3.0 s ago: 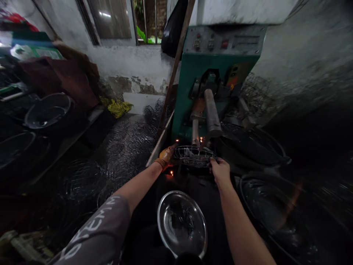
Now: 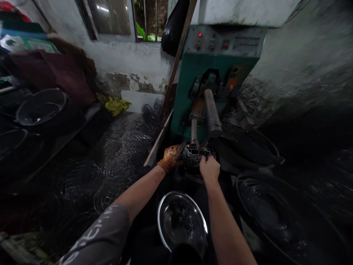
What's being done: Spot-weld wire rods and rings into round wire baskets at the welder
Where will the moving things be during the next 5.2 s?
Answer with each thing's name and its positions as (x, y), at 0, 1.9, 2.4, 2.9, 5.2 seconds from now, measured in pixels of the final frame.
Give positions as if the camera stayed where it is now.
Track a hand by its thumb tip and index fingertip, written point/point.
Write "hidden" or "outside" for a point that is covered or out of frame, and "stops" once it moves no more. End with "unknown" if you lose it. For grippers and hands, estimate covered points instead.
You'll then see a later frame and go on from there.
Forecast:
left hand: (186, 161)/(185, 143) (191, 161)/(192, 145) (187, 161)/(184, 142) (185, 160)/(185, 143) unknown

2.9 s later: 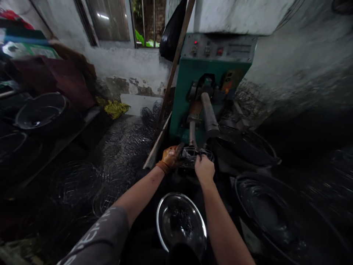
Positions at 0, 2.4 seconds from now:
right hand: (198, 156)/(198, 158) (208, 160)/(208, 163)

